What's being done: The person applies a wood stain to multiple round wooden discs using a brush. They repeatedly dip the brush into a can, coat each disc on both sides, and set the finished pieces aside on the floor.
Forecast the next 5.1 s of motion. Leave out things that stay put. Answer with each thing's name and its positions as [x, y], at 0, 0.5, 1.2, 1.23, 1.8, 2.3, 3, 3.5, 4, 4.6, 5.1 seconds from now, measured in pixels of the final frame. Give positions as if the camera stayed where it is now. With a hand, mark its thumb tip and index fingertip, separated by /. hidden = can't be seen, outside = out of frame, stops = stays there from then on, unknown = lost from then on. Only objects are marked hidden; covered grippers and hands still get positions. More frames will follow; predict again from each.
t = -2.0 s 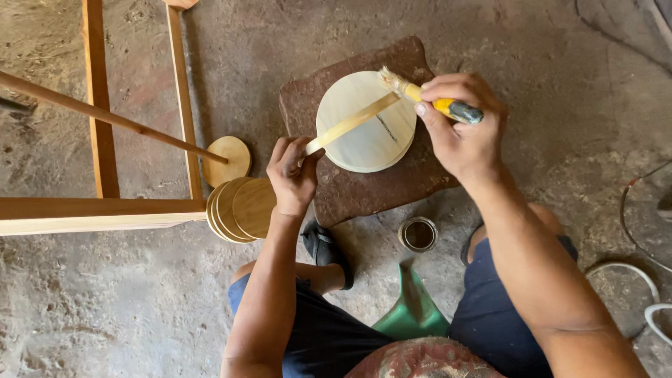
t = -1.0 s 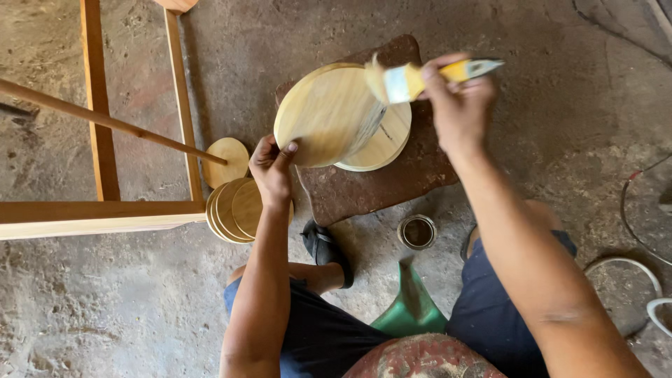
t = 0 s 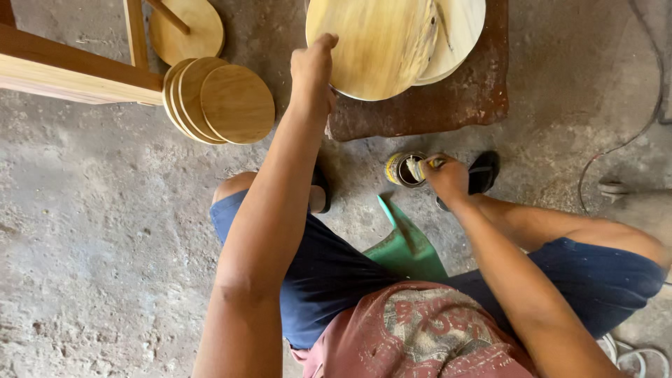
yellow-handled paintbrush: [425, 166] [439, 159] [646, 77] [663, 61] [576, 6] [441, 106] [509, 25] [487, 27] [473, 66] [447, 55] [524, 16]
round wooden disc with dark edge knot: [371, 42] [364, 23] [433, 15] [438, 18] [445, 8] outside [430, 18] outside [450, 16] outside outside
left hand: [331, 35]/[331, 45] [336, 46]/[331, 48] [373, 52]/[374, 26] [376, 55]/[377, 30] [402, 66]/[405, 32] [395, 71]/[388, 72] [397, 72]/[387, 72] [409, 72]/[401, 70] [410, 71]/[405, 57] [424, 78]/[413, 29] [383, 68]/[382, 53]
right hand: [423, 162]/[428, 163] [441, 158]/[446, 157] [659, 82]/[667, 80] [665, 62]/outside outside [438, 101]/[447, 86] [489, 37]/[508, 20] [466, 55]/[478, 38] [462, 63]/[469, 47] [441, 68]/[448, 42] [515, 14]/outside

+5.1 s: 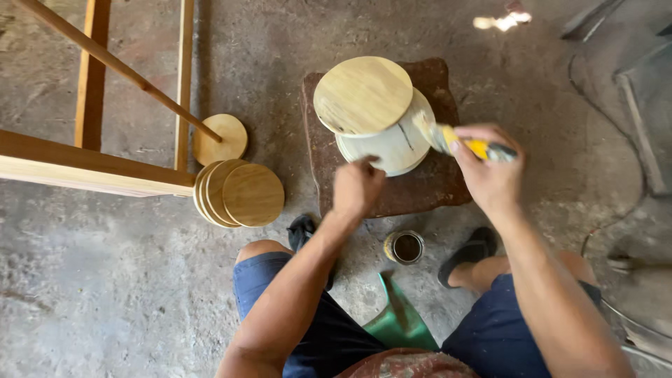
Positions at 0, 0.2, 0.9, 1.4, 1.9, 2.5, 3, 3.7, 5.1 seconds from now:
yellow-handled paintbrush: [464, 143] [468, 149] [507, 146] [447, 176] [462, 165] [467, 167] [487, 129] [461, 156] [463, 242]
round wooden disc with dark edge knot: [363, 96] [363, 96] [376, 121] [403, 138] [407, 144] [387, 150] [365, 139] [368, 136] [391, 141]
left hand: [376, 170]/[376, 159] [314, 131]/[313, 92] [364, 146]/[351, 145] [385, 169]/[382, 158] [385, 168]/[377, 158] [370, 166]/[359, 155] [316, 139]/[316, 125] [333, 137]/[334, 145] [358, 122]/[343, 112]
right hand: [458, 141]/[463, 133] [461, 150]/[465, 141] [498, 145]/[508, 141] [448, 164]/[457, 159] [454, 163]/[460, 155] [472, 156]/[477, 149] [493, 134]/[494, 128] [459, 154]/[461, 151] [469, 240]/[474, 239]

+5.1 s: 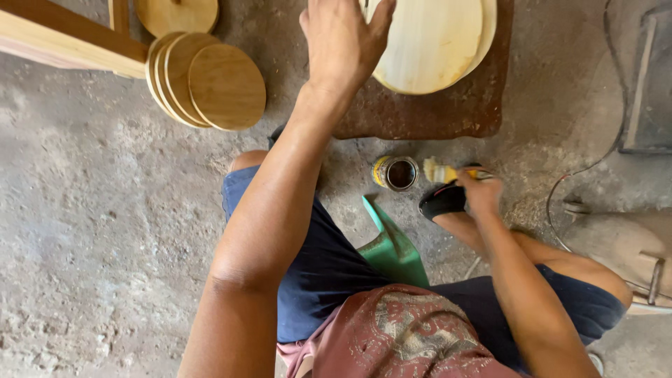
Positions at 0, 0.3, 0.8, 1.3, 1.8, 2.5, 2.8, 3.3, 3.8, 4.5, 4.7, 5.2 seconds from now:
yellow-handled paintbrush: [454, 174] [585, 140] [449, 50] outside [390, 17] [419, 21] [395, 95] [437, 82] [500, 58] outside outside [442, 5]
round wooden disc with dark edge knot: [422, 40] [417, 40] [403, 30] [411, 20] [403, 17] [399, 26] [405, 18] [423, 17] [435, 18] [431, 18] [420, 21] [402, 18]
left hand: outside outside [360, 2]/outside outside outside/[310, 3] outside outside outside/[325, 0] outside/[348, 20] outside/[342, 19] outside/[336, 13] outside/[339, 13]
right hand: [462, 173]/[465, 172] [603, 141]/[608, 142] [436, 52]/[441, 40] [428, 7]/outside [385, 7]/outside [403, 36]/[399, 18] [393, 104]/[387, 91] [433, 74]/[438, 72] [472, 54]/[474, 50] outside outside [444, 5]/[448, 6]

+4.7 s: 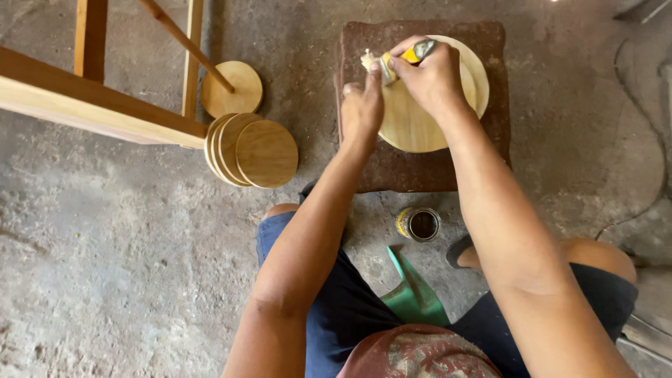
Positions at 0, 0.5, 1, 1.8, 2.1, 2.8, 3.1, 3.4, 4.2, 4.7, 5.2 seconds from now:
yellow-handled paintbrush: [401, 60] [448, 77] [464, 140] [480, 166] [444, 174] [453, 161] [500, 171] [479, 197] [430, 220] [428, 216] [463, 219]
round wooden disc with dark edge knot: [422, 98] [412, 95] [424, 97] [429, 86] [393, 90] [258, 135] [293, 138] stops
left hand: [377, 63]/[358, 86] [395, 75]/[361, 86] [390, 88]/[359, 94] [374, 96]/[378, 106] [341, 80]/[339, 95] [246, 134]/[238, 139] [236, 116]/[228, 119] [303, 57]/[288, 41] [437, 120]/[420, 103] [437, 111]/[421, 87] unknown
right hand: [408, 54]/[412, 52] [449, 77]/[452, 78] [467, 140]/[471, 136] [465, 168]/[472, 163] [437, 179]/[447, 172] [448, 165]/[451, 157] [491, 170]/[499, 168] [477, 198]/[483, 194] [425, 221]/[430, 217] [420, 217]/[423, 213] [460, 217]/[467, 218]

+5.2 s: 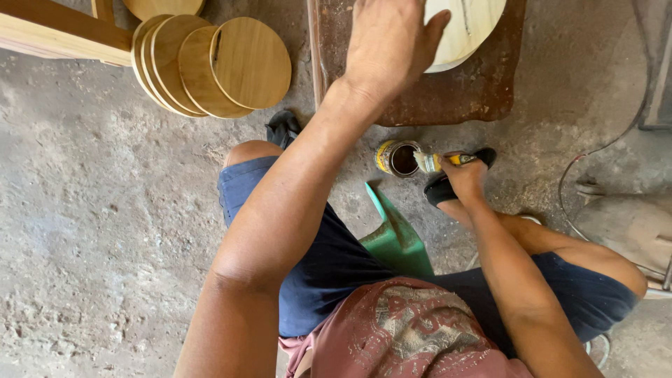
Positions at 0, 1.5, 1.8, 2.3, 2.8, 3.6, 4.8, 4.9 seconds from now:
yellow-handled paintbrush: [443, 161] outside outside [485, 8] [524, 61] [506, 112] [447, 161] [470, 164]
round wooden disc with gray streak: [460, 19] outside outside outside outside [427, 4] outside outside
right hand: [440, 159]/[447, 159] outside outside [481, 0]/outside [510, 57]/[517, 50] [498, 106]/[500, 102] [451, 161]/[455, 157] [478, 161]/[482, 158]

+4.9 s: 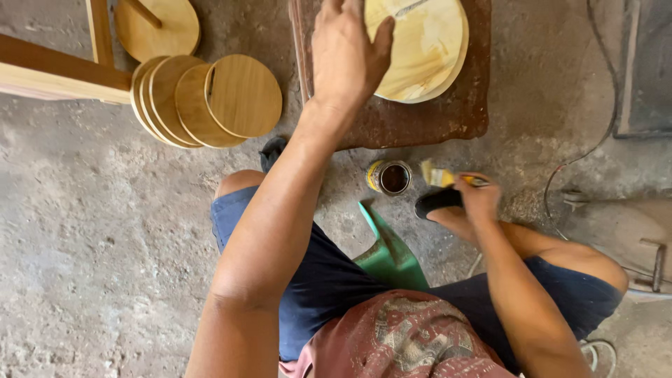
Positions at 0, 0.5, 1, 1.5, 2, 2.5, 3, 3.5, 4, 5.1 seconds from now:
yellow-handled paintbrush: [453, 178] [505, 53] [407, 58] outside outside [418, 96] [463, 39] outside [469, 44] [408, 174]
round wooden disc with gray streak: [414, 44] [404, 37] [392, 35] [384, 30] [391, 37] [399, 39] [399, 37] [393, 34] [397, 41] [424, 39]
left hand: [386, 20]/outside outside outside outside outside outside [364, 32]/[337, 30] [361, 38]/[343, 50] [358, 41]/[343, 51] [390, 30]/[383, 13]
right hand: [461, 175]/[464, 172] [498, 60]/[506, 55] [410, 39]/[414, 36] outside outside [401, 102]/[400, 92] [461, 31]/[462, 30] outside [457, 39]/[461, 39] [405, 174]/[408, 172]

